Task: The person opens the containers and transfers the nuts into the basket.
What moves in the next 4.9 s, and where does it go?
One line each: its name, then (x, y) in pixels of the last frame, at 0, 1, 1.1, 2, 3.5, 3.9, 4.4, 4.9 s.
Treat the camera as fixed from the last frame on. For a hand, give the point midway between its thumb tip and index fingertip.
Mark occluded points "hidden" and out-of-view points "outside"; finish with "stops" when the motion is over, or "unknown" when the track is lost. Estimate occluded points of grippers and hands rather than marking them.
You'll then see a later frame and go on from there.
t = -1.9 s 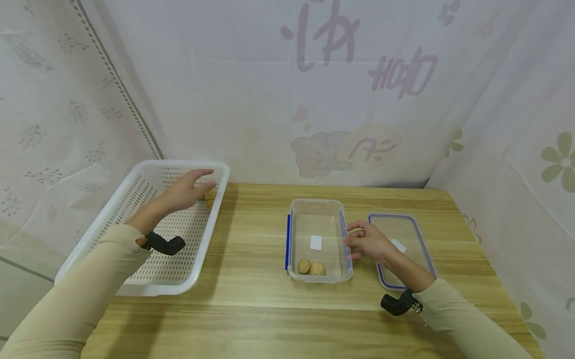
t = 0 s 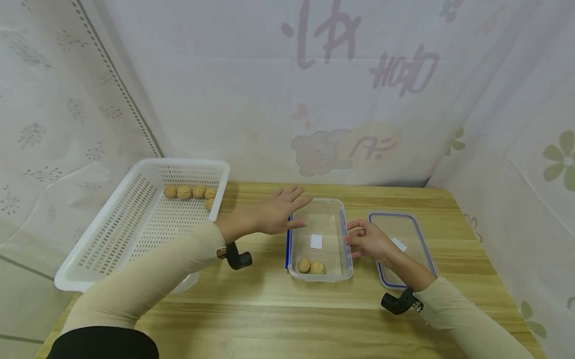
walnut: (317, 267) (317, 267) (317, 267) (318, 267) (323, 253) (323, 232) (314, 210) (294, 195)
left hand: (303, 211) (323, 244) (323, 246) (315, 269) (320, 252) (320, 231) (308, 208) (286, 194)

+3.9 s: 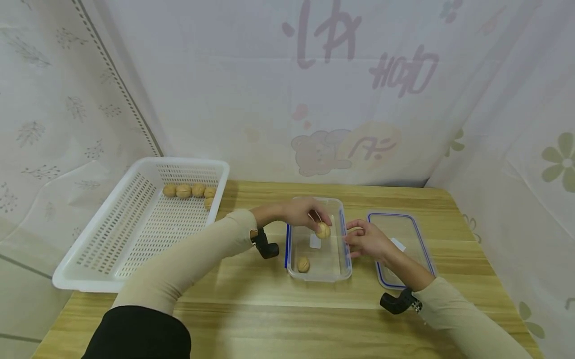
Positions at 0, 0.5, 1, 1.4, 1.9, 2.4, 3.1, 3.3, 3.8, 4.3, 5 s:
walnut: (323, 231) (313, 209) (293, 195) (273, 187) (247, 181) (220, 179) (199, 184) (195, 188) (193, 196) (193, 202) (196, 203)
left hand: (319, 230) (307, 208) (286, 193) (265, 185) (237, 178) (211, 176) (188, 182) (184, 186) (183, 194) (184, 201) (186, 202)

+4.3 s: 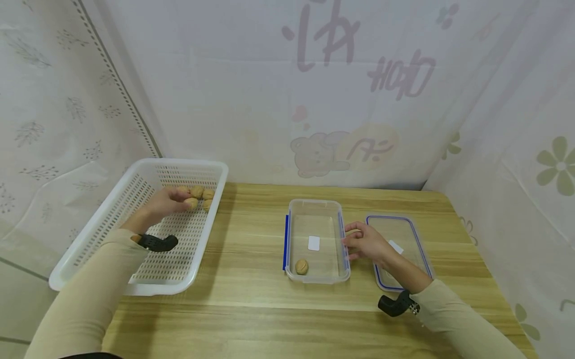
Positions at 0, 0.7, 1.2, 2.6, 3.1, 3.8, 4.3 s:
left hand: (182, 202) (184, 203) (185, 203) (205, 176) (238, 181) (272, 195) (294, 208)

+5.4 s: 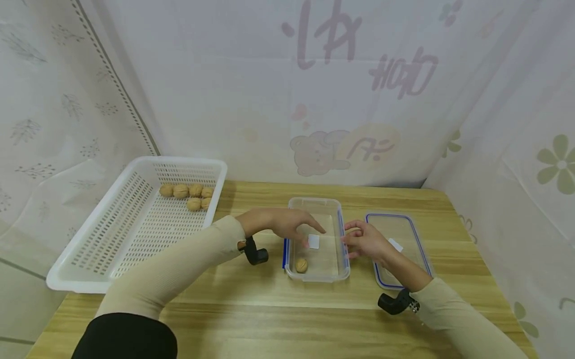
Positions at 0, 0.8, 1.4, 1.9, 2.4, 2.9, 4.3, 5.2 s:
walnut: (301, 265) (301, 265) (301, 266) (305, 264) (312, 253) (312, 228) (252, 190) (207, 181)
left hand: (310, 241) (298, 267) (297, 269) (301, 268) (308, 256) (307, 231) (244, 191) (197, 181)

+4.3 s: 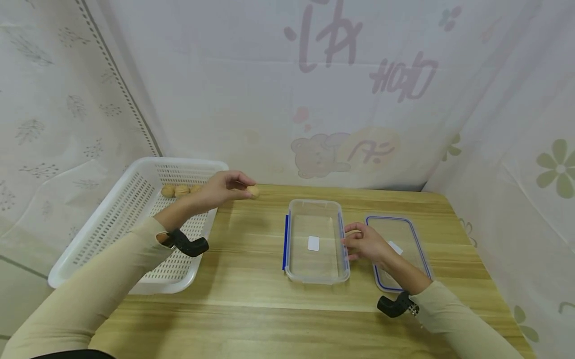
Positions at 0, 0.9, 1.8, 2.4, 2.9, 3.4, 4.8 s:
walnut: (252, 191) (208, 182) (181, 191) (178, 201) (180, 204) stops
left hand: (245, 192) (198, 182) (170, 191) (168, 201) (170, 203) (172, 203) (169, 185)

